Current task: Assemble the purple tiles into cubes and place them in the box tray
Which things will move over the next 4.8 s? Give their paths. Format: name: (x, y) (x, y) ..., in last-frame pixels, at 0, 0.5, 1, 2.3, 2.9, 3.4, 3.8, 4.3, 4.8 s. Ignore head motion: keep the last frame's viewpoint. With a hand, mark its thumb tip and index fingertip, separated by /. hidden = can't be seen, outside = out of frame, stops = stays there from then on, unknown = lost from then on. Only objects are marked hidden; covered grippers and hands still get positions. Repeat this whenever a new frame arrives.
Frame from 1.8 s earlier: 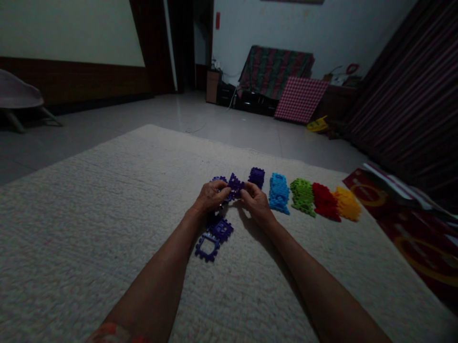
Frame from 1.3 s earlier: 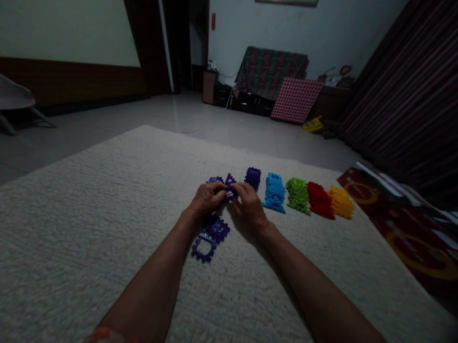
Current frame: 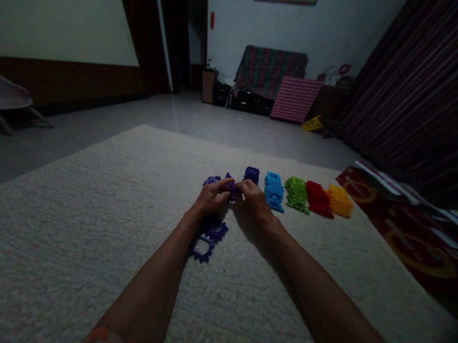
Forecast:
purple patterned square tile: (233, 191) (249, 185) stops
purple square frame tile: hidden (227, 192) (227, 192) (227, 192) (214, 194) (218, 195) (218, 195) (219, 191) (222, 194)
left hand: (227, 193)/(233, 180) (218, 183)/(219, 176) (210, 181)/(214, 175) (213, 190)/(218, 187) (200, 184)/(203, 181) (216, 201)/(219, 192) (213, 199)/(218, 192) (213, 194)/(218, 188) (213, 193)/(218, 188)
right hand: (240, 192)/(233, 188) (255, 185)/(249, 181) (254, 186)/(250, 182) (231, 199)/(225, 191) (223, 203)/(217, 199) (228, 202)/(225, 202) (225, 201)/(218, 198) (223, 203)/(217, 201) (232, 199)/(226, 199)

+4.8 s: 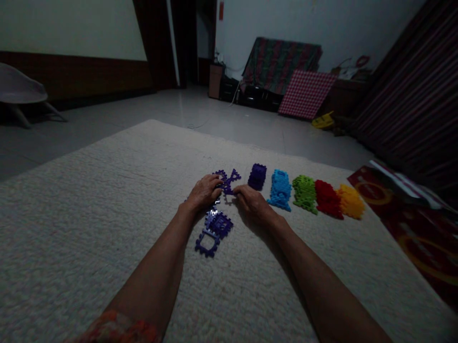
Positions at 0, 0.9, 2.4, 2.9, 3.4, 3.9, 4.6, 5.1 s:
purple square frame tile: (228, 190) (254, 183) (255, 185) (255, 185) (255, 185) hidden hidden hidden
purple square frame tile: (220, 175) (220, 175) (220, 178) (215, 184) (213, 178) (233, 183) (241, 185) (255, 186)
left hand: (219, 189)/(224, 184) (219, 189)/(223, 184) (212, 184)/(221, 174) (215, 187)/(219, 183) (211, 181)/(215, 179) (228, 183)/(234, 181) (227, 181)/(230, 176) (212, 171)/(216, 167)
right hand: (238, 196)/(232, 195) (259, 183)/(255, 178) (232, 198)/(224, 190) (229, 199)/(223, 199) (229, 201)/(223, 201) (238, 191)/(233, 177) (244, 193)/(241, 178) (255, 191)/(257, 178)

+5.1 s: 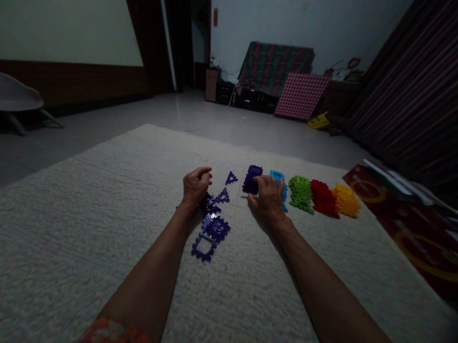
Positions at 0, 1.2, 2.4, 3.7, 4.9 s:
purple square tile with cutout: (219, 228) (219, 228) (246, 209) (250, 190) (250, 192)
left hand: (207, 174)/(212, 169) (195, 178)/(198, 172) (208, 187)/(214, 183) (208, 187)/(214, 183) (208, 206)/(216, 191)
right hand: (251, 193)/(253, 180) (239, 202)/(236, 191) (252, 206)/(248, 199) (254, 195)/(252, 180) (222, 215)/(215, 202)

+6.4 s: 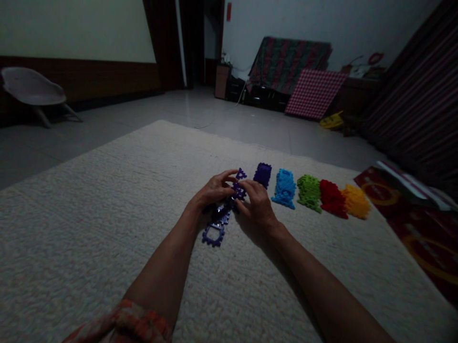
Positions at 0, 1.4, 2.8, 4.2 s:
purple four-hole square tile: (238, 191) (249, 187) (260, 189) (262, 190)
purple square frame tile: hidden hidden (219, 194) (229, 190)
left hand: (236, 192)/(239, 172) (231, 184)/(233, 167) (211, 174)/(214, 166) (225, 187)/(225, 185)
right hand: (238, 199)/(236, 183) (250, 196)/(250, 181) (260, 194)/(263, 180) (240, 209)/(240, 196)

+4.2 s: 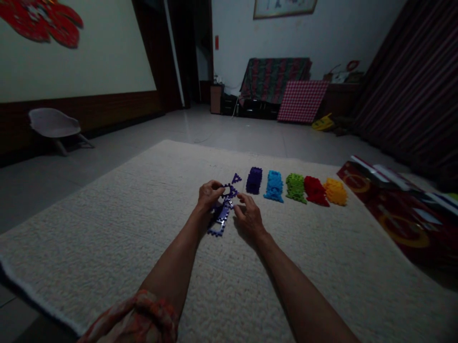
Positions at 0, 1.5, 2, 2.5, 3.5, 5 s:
purple square frame tile: (227, 191) (252, 190) (252, 189) (251, 190) (251, 190) hidden
purple perforated square tile: (222, 213) (222, 213) (222, 213) (222, 213) (220, 213) (250, 199)
left hand: (223, 189)/(223, 187) (215, 183)/(216, 179) (213, 184)/(214, 179) unknown
right hand: (237, 205)/(236, 195) (258, 187)/(256, 185) (258, 187)/(257, 184) (257, 187)/(256, 181) (224, 219)/(223, 214) (254, 200)/(249, 194)

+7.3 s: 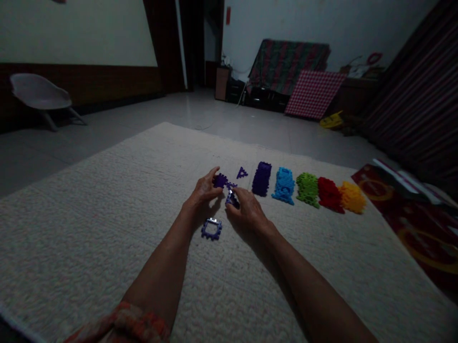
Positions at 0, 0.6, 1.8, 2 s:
solid purple square tile: (220, 181) (231, 186) stops
left hand: (221, 190)/(220, 167) (228, 194)/(233, 169) (235, 190)/(237, 174) (233, 192)/(238, 174)
right hand: (230, 203)/(230, 190) (238, 189)/(237, 183) (236, 195)/(233, 185) (237, 195)/(233, 184)

